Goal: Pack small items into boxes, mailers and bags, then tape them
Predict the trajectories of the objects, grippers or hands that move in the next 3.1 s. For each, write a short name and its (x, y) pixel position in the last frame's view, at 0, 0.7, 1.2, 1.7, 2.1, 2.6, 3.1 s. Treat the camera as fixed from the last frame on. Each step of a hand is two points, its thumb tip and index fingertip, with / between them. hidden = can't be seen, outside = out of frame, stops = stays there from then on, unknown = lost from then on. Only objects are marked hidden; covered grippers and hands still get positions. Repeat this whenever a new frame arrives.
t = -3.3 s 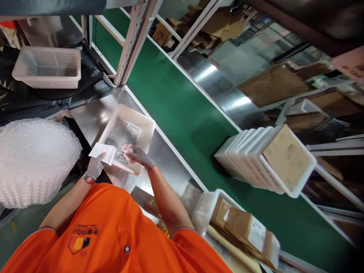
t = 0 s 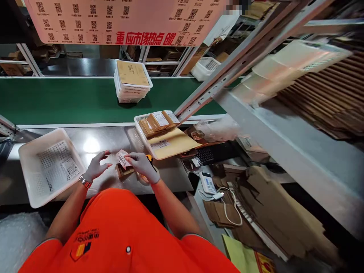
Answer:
white padded pouch: (113, 159) (126, 176) (126, 176) (126, 174) (125, 175) (126, 176) (133, 182)
left hand: (114, 165)/(111, 154) (127, 183)/(126, 180) (128, 173)/(123, 178) (126, 164)/(116, 173) (128, 167)/(126, 171) (128, 171)/(126, 178) (139, 176)/(132, 181)
right hand: (126, 158)/(123, 160) (134, 173)/(126, 169) (128, 173)/(132, 180) (129, 170)/(126, 169) (127, 165)/(123, 164) (128, 168)/(127, 171) (134, 173)/(133, 174)

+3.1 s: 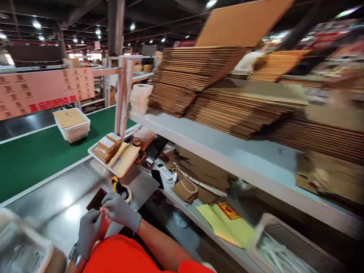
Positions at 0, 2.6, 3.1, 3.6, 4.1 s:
white padded pouch: (104, 222) (101, 255) (83, 241) (95, 228) (99, 216)
left hand: (104, 211)/(103, 222) (93, 235)/(98, 235) (73, 226)/(79, 232) (81, 230)/(86, 226) (90, 217)/(90, 214)

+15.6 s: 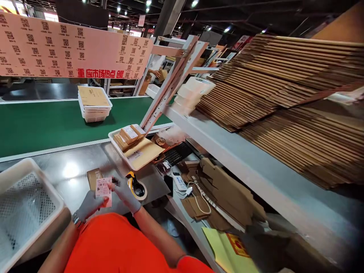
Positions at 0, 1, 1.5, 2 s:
printed shipping label: (104, 191) (98, 183) (111, 187) (133, 200)
left hand: (109, 196)/(104, 201) (104, 188)/(103, 187) (118, 191)/(116, 190) (134, 208)/(131, 200)
right hand: (106, 183)/(108, 185) (107, 195)/(106, 198) (124, 200)/(121, 201) (142, 210)/(138, 212)

